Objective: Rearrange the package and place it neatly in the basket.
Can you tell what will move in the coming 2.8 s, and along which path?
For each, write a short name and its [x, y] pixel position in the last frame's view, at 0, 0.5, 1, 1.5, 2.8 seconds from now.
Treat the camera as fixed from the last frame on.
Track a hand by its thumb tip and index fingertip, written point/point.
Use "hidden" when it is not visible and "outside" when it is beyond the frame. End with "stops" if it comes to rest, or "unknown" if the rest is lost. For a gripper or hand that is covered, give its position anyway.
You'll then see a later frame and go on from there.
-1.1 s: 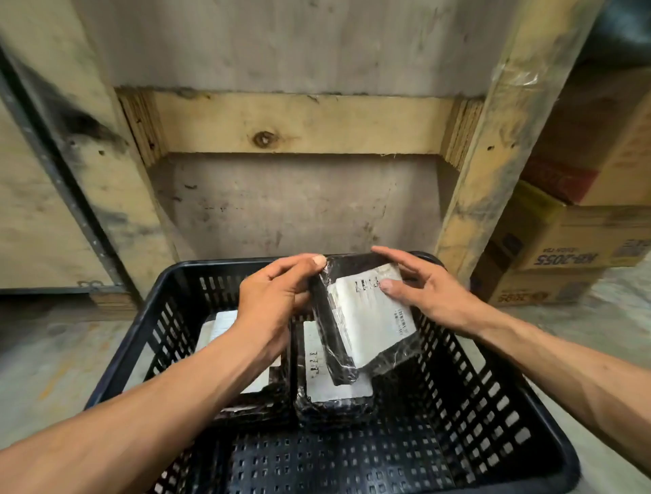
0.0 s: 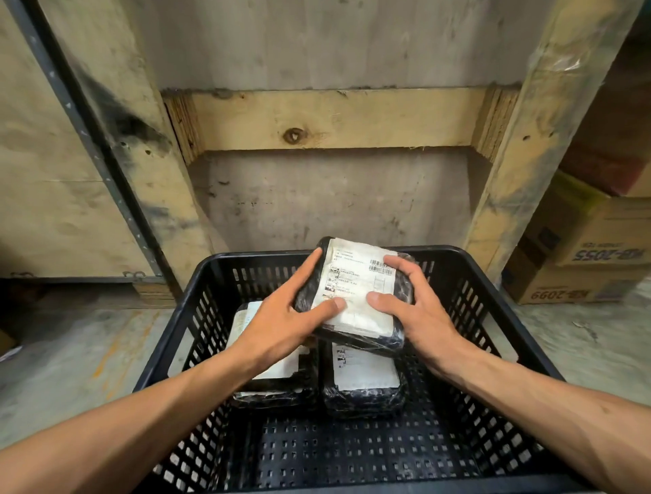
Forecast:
black plastic-wrapped package with white label: [356, 295] [359, 313] [362, 329] [364, 330] [360, 325]
left hand: [345, 300]/[320, 245] [350, 312]/[325, 268] [357, 326]/[334, 282] [359, 323]/[346, 291] [322, 374]/[311, 294]
right hand: [368, 302]/[381, 263] [368, 311]/[381, 269] [369, 327]/[380, 283] [373, 328]/[388, 288] [354, 385]/[341, 304]

